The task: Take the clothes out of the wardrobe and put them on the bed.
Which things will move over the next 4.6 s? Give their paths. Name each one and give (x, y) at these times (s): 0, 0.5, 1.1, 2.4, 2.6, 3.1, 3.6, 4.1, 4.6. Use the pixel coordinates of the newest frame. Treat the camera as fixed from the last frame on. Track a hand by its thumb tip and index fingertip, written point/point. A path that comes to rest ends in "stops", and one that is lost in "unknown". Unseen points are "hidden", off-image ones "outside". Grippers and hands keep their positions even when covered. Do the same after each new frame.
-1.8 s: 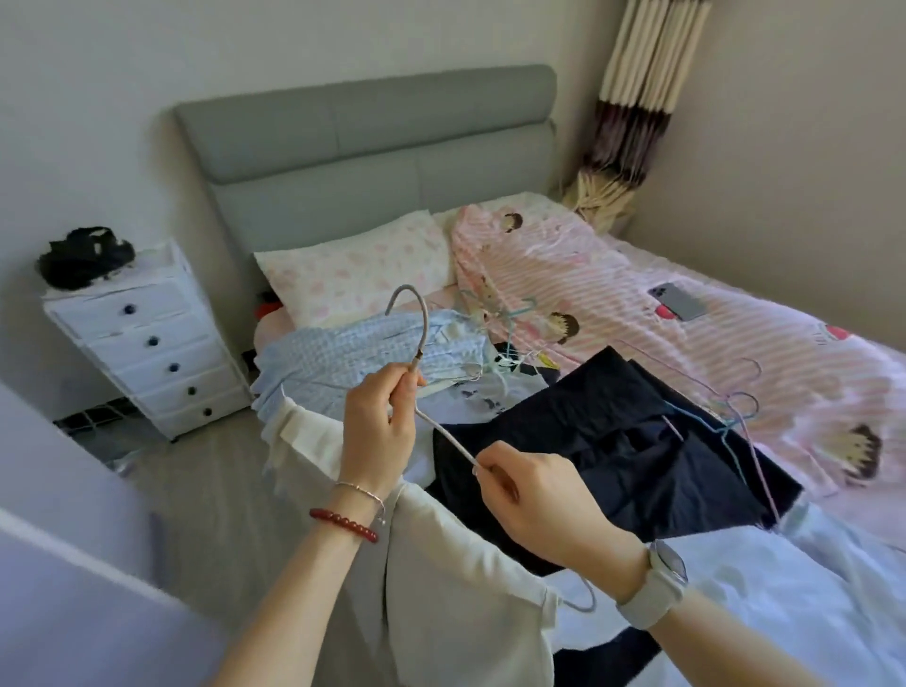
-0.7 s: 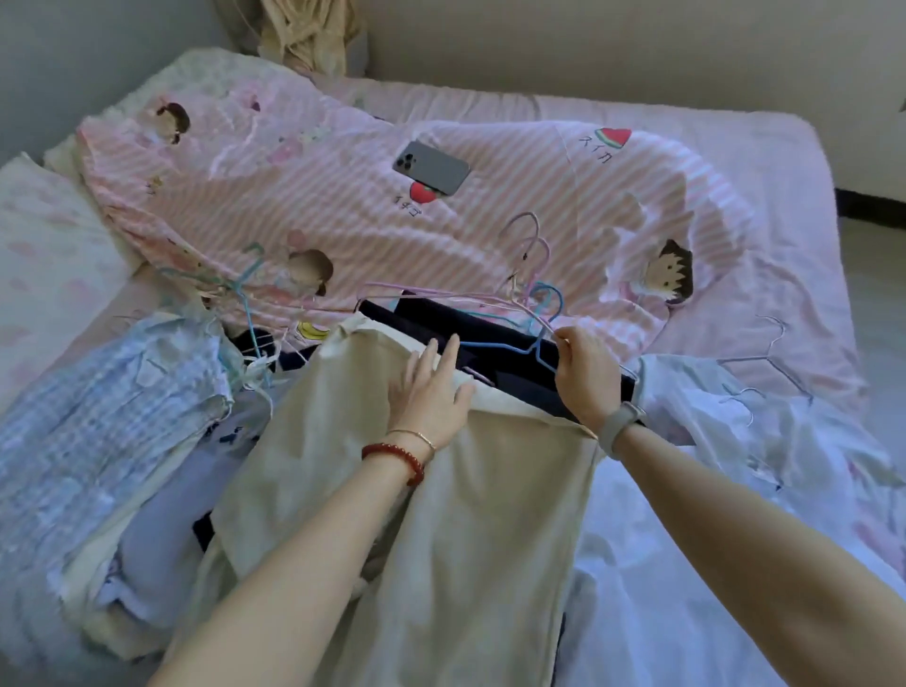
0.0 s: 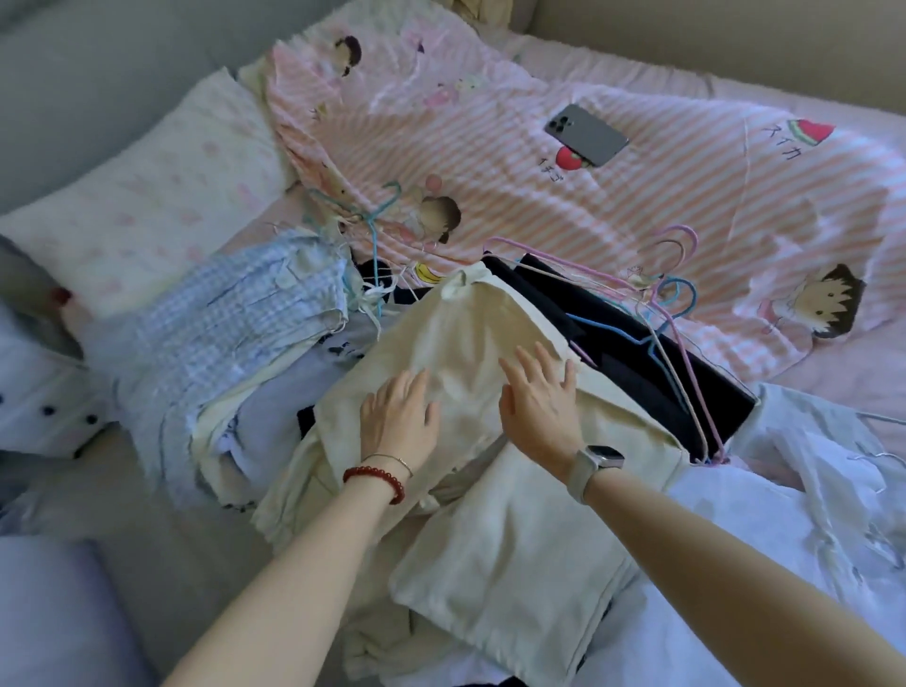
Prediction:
left hand: (428, 395)/(422, 360) outside unknown
right hand: (509, 386)/(503, 355) outside unknown

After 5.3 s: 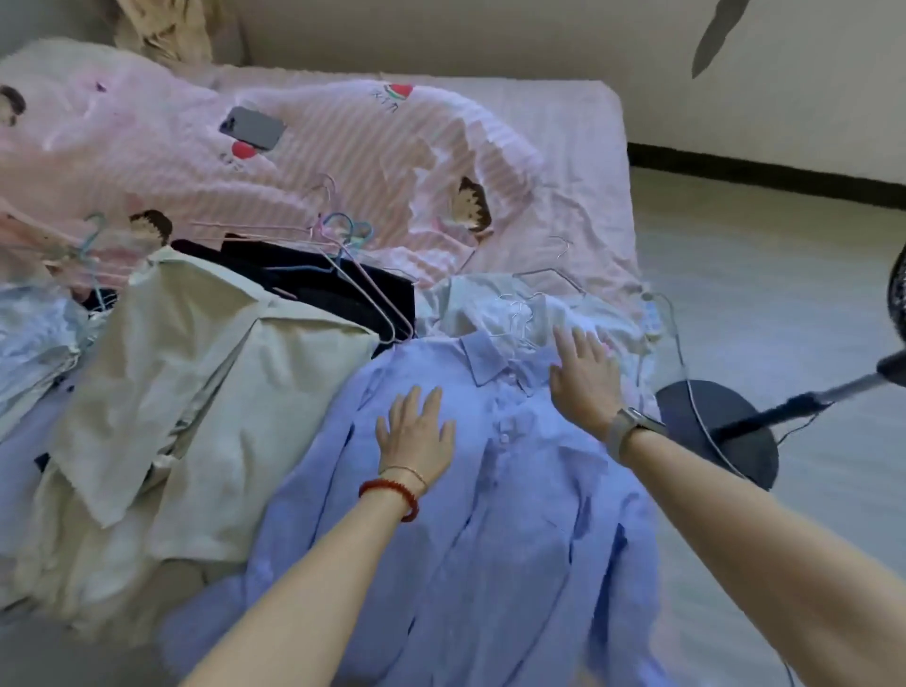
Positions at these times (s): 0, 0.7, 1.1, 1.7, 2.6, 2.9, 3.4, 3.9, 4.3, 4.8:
blue collared shirt on hanger: (481, 517) (394, 458) stops
left hand: (448, 415)/(435, 381) outside unknown
right hand: (557, 366)/(564, 326) outside unknown

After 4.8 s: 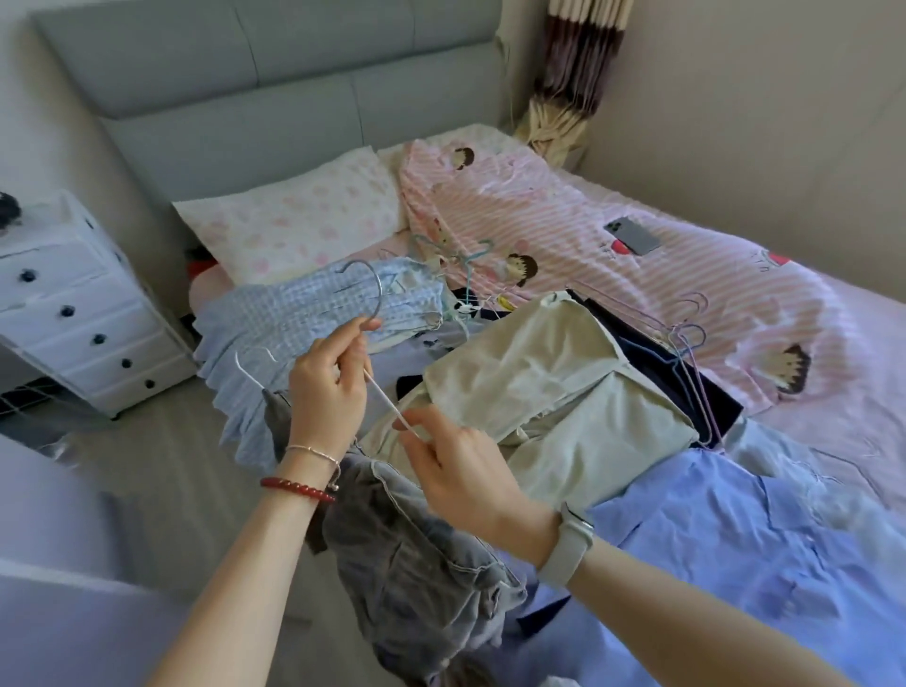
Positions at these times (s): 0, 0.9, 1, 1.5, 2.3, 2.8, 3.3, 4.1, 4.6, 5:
camouflage trousers on hanger: (411, 567) (576, 425) (569, 437) (521, 435) stops
left hand: (357, 331)/(384, 321) (624, 313)/(618, 284) (598, 361)/(589, 335) (538, 402)/(529, 381) unknown
right hand: (399, 427)/(395, 412) (698, 317)/(691, 309) (687, 346)/(685, 319) (596, 388)/(592, 368) outside unknown

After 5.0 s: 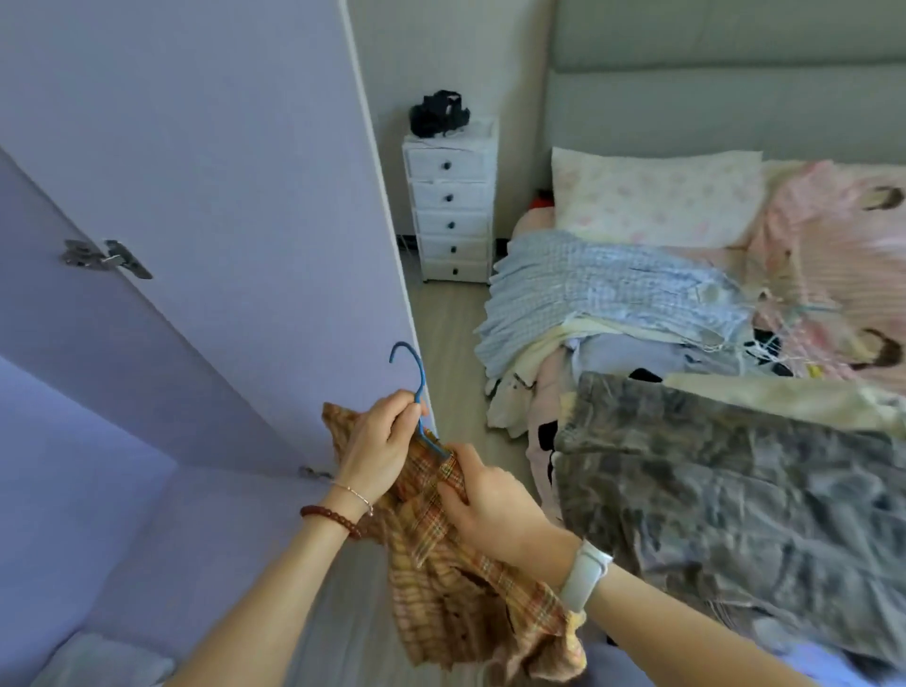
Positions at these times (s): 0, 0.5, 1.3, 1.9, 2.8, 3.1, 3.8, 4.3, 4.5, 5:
orange plaid shirt on hanger: (453, 567) (494, 581) outside outside (654, 542) stops
left hand: (420, 400)/(427, 416) (522, 426)/(536, 443) outside outside (677, 470)/(664, 450) (261, 410)/(272, 397) outside unknown
right hand: (434, 477)/(437, 442) (496, 500)/(513, 521) outside outside (792, 518)/(763, 482) (358, 423)/(353, 412) outside outside outside outside

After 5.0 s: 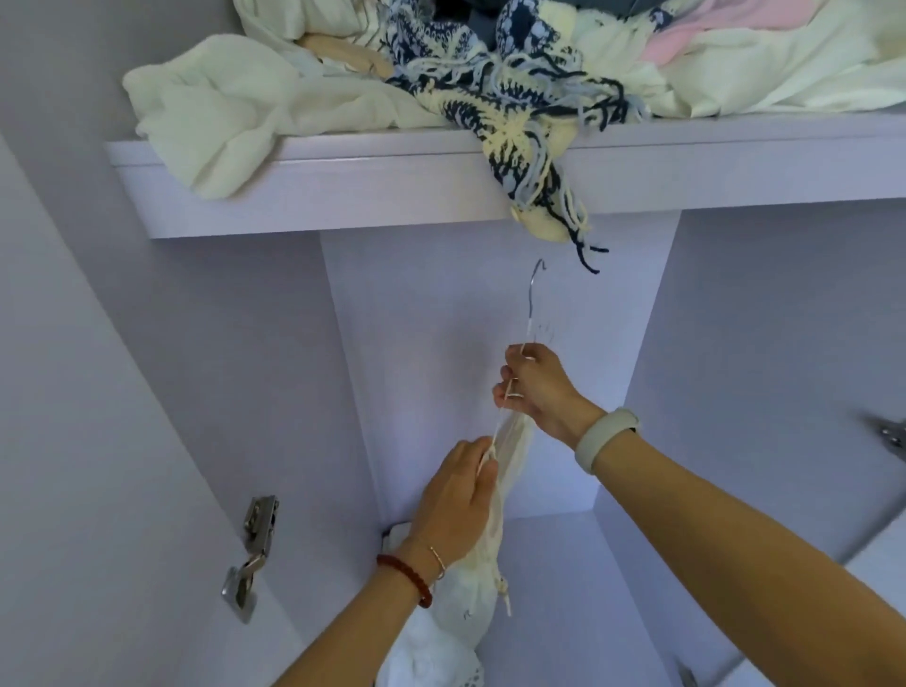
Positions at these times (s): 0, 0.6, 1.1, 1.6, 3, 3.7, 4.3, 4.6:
white strappy dress on hanger: (467, 574) (678, 645) outside hidden hidden hidden hidden hidden
left hand: (494, 455)/(495, 437) (733, 482)/(682, 436) outside unknown
right hand: (504, 349)/(500, 351) outside unknown

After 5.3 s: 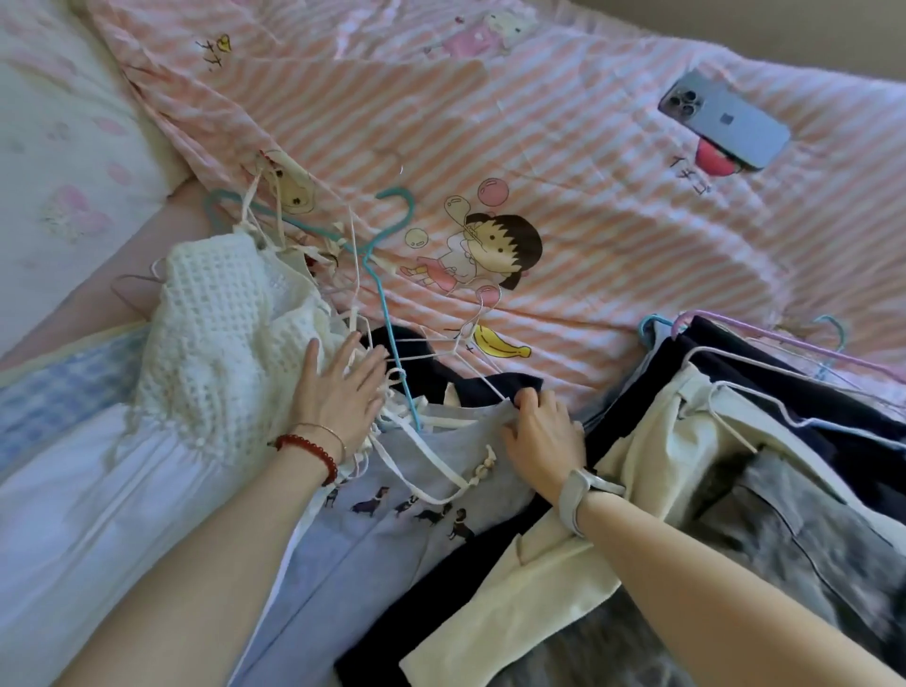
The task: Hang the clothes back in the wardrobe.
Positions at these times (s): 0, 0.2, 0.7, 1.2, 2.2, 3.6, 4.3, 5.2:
white strappy dress on hanger: (198, 404) (189, 407) (160, 420) (126, 436) hidden hidden hidden hidden
grey dog-print T-shirt on hanger: (382, 545) (378, 547) (366, 540) (370, 525) hidden hidden hidden hidden
left hand: (386, 386)/(393, 346) (399, 388)/(398, 342) (341, 395)/(309, 387) (321, 369)/(311, 322) unknown
right hand: (514, 419)/(520, 403) (519, 413)/(521, 407) (497, 401)/(494, 412) (479, 279)/(476, 278) unknown

